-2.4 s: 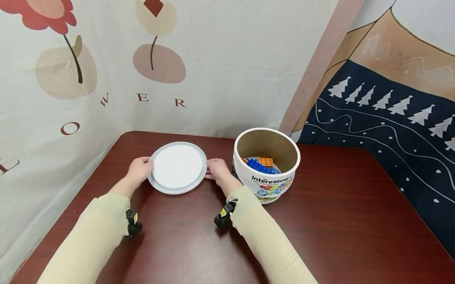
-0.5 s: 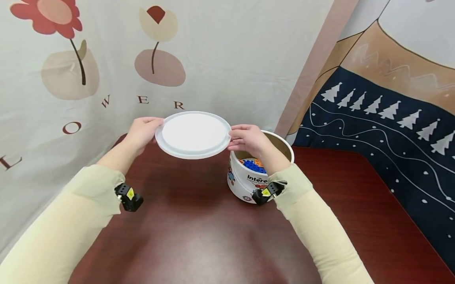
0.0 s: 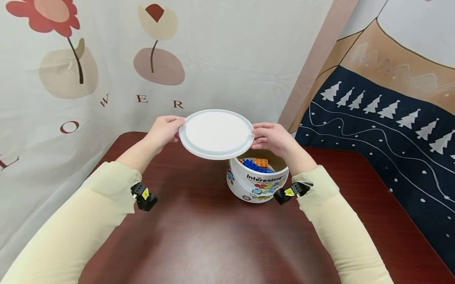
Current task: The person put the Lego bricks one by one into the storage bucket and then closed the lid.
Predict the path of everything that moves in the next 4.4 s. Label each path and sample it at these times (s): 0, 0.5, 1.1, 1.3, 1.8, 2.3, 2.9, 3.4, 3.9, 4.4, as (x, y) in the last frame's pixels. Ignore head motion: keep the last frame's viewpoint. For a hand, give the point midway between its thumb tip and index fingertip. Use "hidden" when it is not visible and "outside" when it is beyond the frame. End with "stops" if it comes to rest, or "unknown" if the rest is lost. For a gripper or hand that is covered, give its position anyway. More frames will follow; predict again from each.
round white bucket lid: (217, 134) (242, 137) (266, 135) (269, 133) (272, 121) (269, 131) (264, 143) (263, 148) stops
left hand: (179, 121) (205, 123) (227, 127) (229, 127) (231, 128) (231, 124) (228, 135) (228, 140) (227, 142) (228, 144)
right hand: (244, 129) (267, 134) (292, 134) (294, 133) (297, 127) (295, 126) (289, 139) (288, 144) (286, 147) (285, 148)

